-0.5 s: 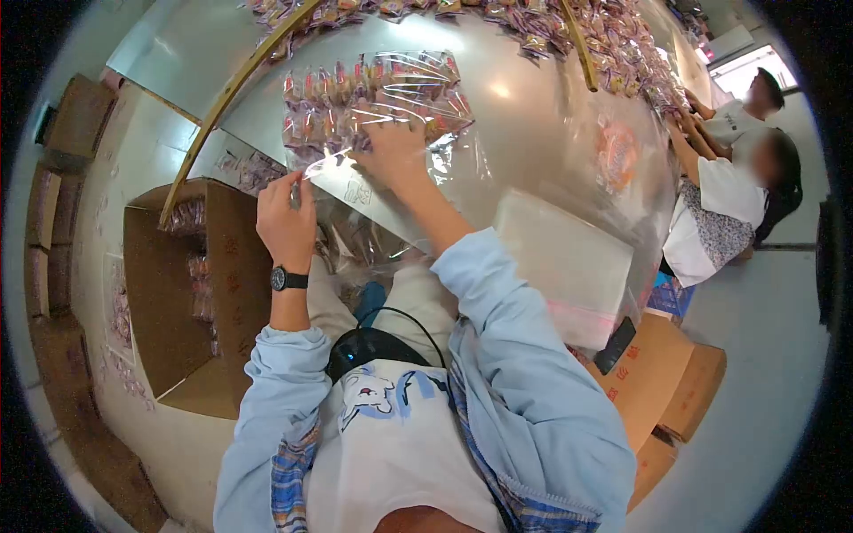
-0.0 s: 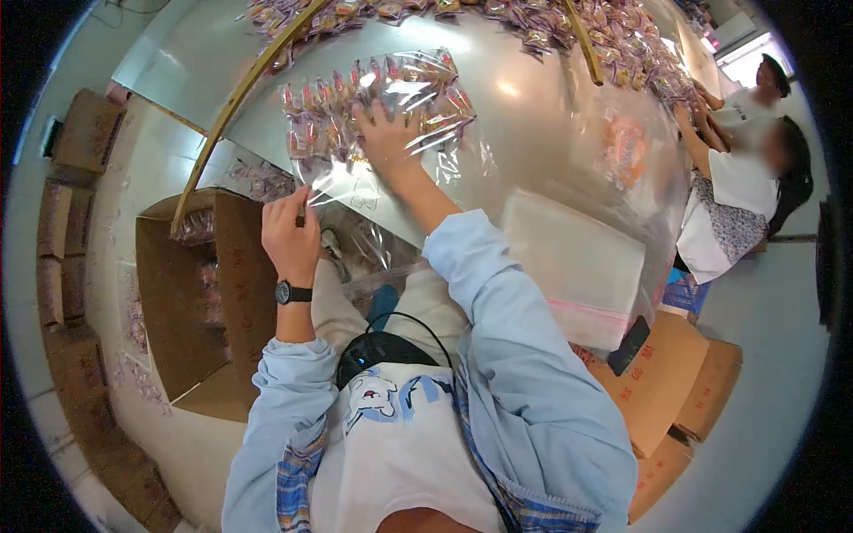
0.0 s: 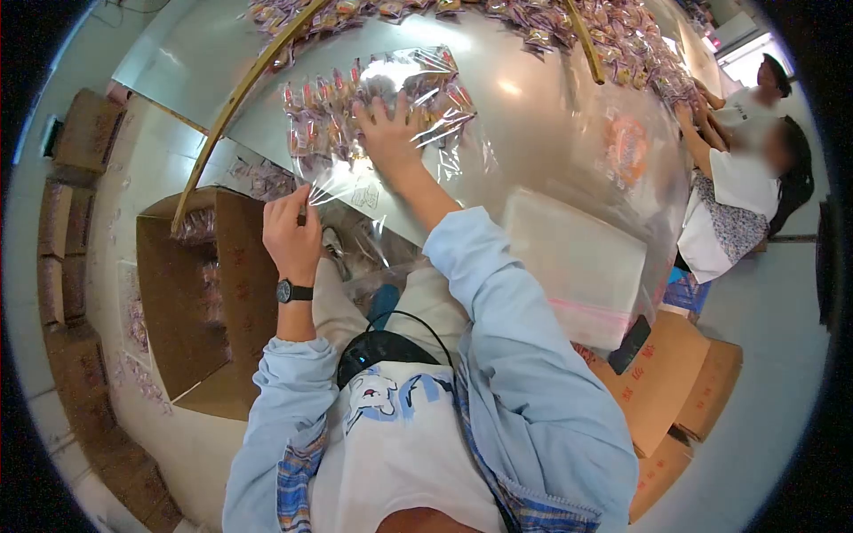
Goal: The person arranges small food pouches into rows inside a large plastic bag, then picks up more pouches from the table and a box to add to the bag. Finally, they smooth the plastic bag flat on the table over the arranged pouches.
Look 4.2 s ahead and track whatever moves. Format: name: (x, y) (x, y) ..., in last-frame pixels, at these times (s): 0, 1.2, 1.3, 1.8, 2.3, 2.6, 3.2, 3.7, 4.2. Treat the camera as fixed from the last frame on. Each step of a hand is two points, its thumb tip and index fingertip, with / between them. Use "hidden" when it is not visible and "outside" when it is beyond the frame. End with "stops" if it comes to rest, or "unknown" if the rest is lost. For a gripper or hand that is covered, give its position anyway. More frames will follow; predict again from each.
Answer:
large clear plastic bag: (386, 157) (393, 146) (393, 145) (394, 140) (399, 148) (399, 145) (404, 150) (403, 152) (399, 157)
left hand: (308, 201)/(306, 187) (376, 132)/(378, 105) (376, 133)/(378, 106) (374, 129)/(370, 111) (429, 138)/(426, 105) (439, 127)/(434, 97) (435, 112)/(445, 89) (432, 127)/(437, 100) (421, 134)/(426, 106)
right hand: (367, 132)/(357, 105) (397, 121)/(390, 93) (399, 126)/(392, 95) (405, 125)/(408, 87) (442, 124)/(471, 115) (443, 130)/(449, 112) (438, 143)/(445, 120) (436, 138)/(460, 110) (443, 134)/(457, 109)

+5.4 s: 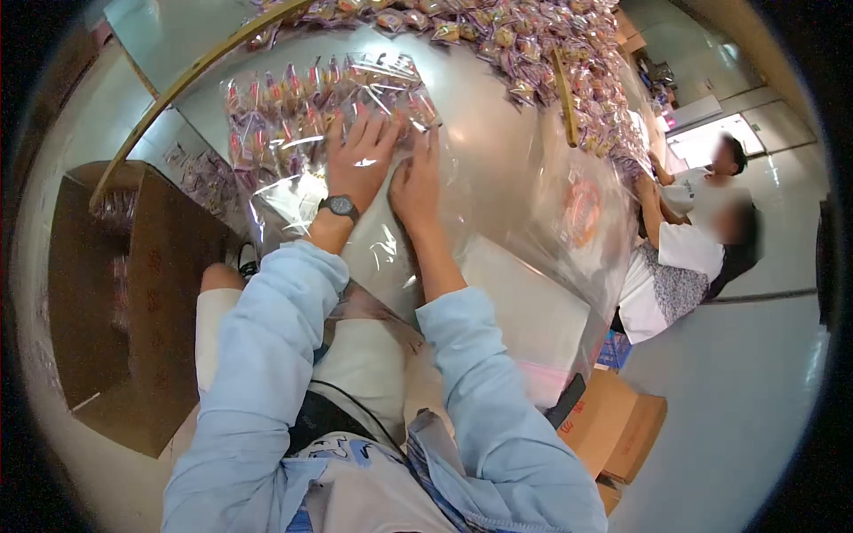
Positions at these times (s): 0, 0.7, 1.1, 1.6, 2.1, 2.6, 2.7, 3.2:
large clear plastic bag: (339, 163) (336, 180) (326, 179) (322, 170) (321, 169) (324, 170) (326, 169) (327, 163)
left hand: (386, 141)/(396, 120) (320, 250)/(320, 229) (249, 223)/(247, 207) (239, 239)/(241, 225) (221, 242)/(220, 231) (356, 238)/(321, 189) (359, 234)/(313, 171) (355, 240)/(309, 171)
right hand: (411, 160)/(421, 118) (363, 183)/(359, 145) (270, 169)/(251, 140) (252, 151)/(240, 127) (293, 173)/(292, 125) (353, 162)/(345, 132) (351, 163)/(344, 134) (346, 136)/(335, 113)

